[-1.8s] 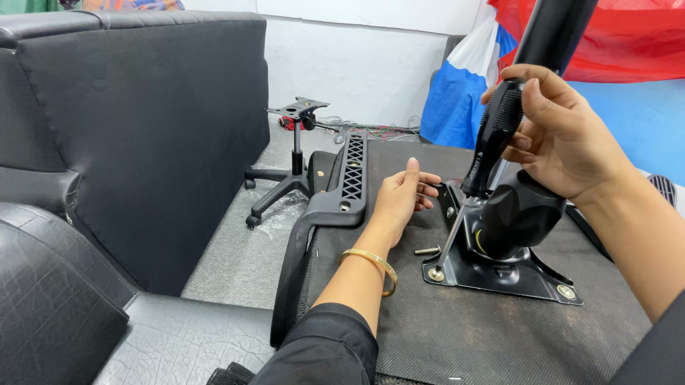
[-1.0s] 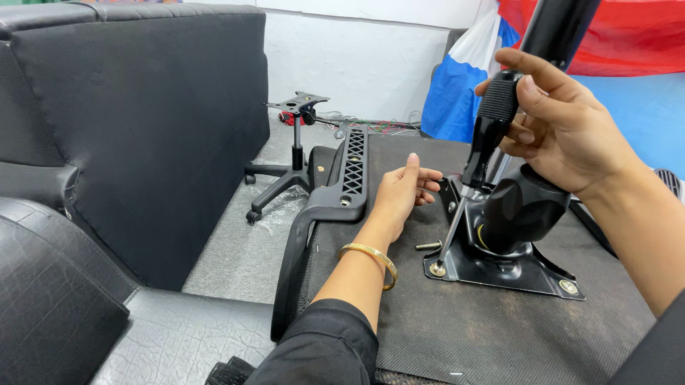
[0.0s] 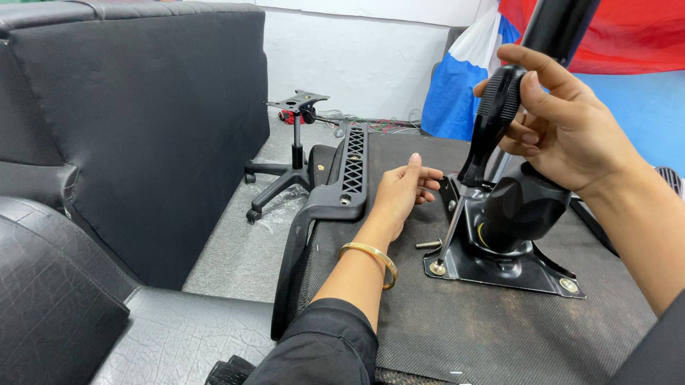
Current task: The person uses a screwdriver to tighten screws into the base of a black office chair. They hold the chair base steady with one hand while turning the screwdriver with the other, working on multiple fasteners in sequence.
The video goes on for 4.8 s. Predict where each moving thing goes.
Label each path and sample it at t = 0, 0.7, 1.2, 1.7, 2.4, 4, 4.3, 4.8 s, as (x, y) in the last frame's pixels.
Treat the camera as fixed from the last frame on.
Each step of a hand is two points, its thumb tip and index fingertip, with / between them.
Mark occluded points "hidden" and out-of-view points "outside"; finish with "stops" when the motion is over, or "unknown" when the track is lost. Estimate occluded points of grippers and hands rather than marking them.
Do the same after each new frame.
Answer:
right hand: (529, 75)/(505, 55) (536, 72)/(507, 59) (534, 71)/(507, 59) (530, 72)/(506, 57) (535, 71)/(505, 59) (548, 62)/(509, 58) (541, 66)/(509, 58) (540, 70)/(507, 55)

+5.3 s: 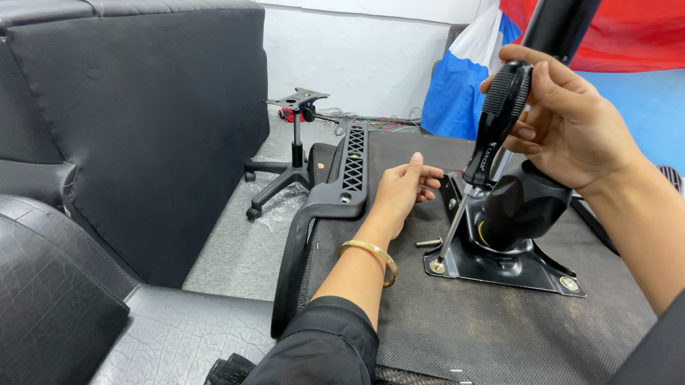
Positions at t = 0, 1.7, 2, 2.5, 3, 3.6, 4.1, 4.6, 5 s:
right hand: (545, 63)/(506, 57) (533, 72)/(511, 58) (538, 72)/(512, 60) (543, 67)/(511, 57) (543, 64)/(509, 57) (533, 68)/(506, 55) (538, 62)/(512, 58) (530, 71)/(514, 60) (532, 72)/(514, 63)

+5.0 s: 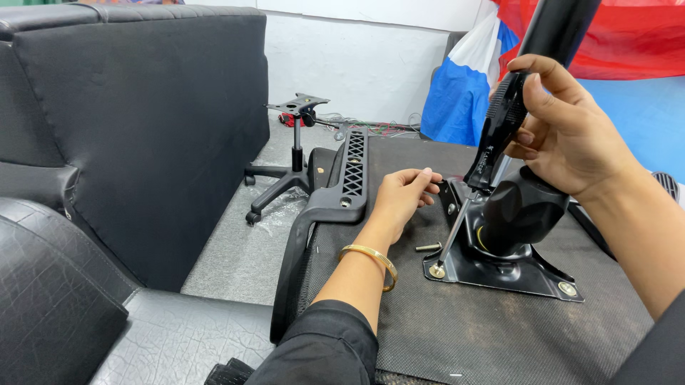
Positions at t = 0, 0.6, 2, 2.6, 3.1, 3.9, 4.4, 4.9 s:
right hand: (531, 78)/(514, 69) (533, 74)/(509, 67) (541, 70)/(508, 61) (523, 81)/(501, 62) (531, 79)/(506, 66) (540, 70)/(505, 61) stops

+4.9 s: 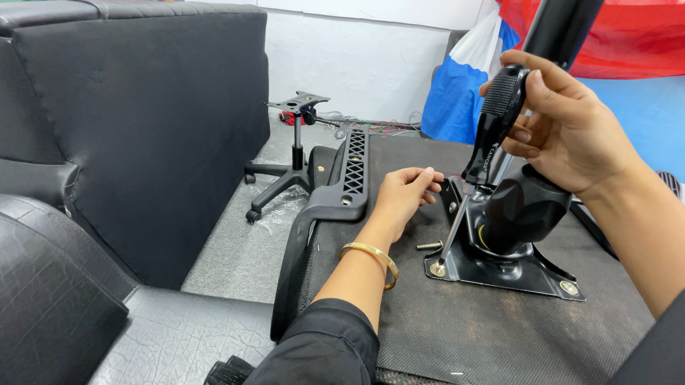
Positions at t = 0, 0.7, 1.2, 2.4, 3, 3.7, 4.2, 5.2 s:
right hand: (536, 71)/(506, 60) (547, 65)/(511, 57) (542, 67)/(510, 57) (554, 65)/(516, 60) (553, 63)/(518, 59) (551, 64)/(517, 58) (549, 66)/(516, 61) (554, 64)/(523, 60)

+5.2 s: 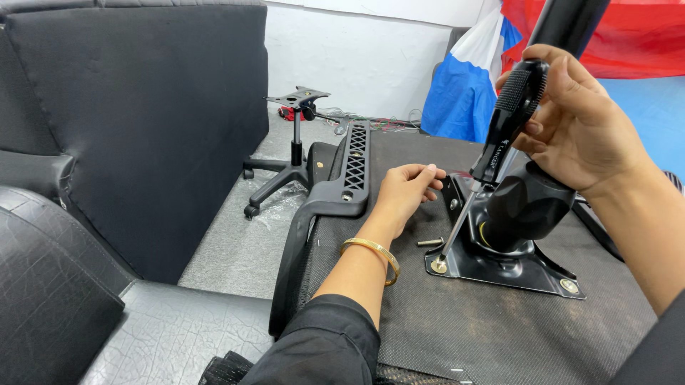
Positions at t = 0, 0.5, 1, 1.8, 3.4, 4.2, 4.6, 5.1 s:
right hand: (558, 60)/(527, 56) (560, 59)/(523, 53) (560, 59)/(525, 50) (570, 56)/(541, 64) (559, 58)/(523, 54) stops

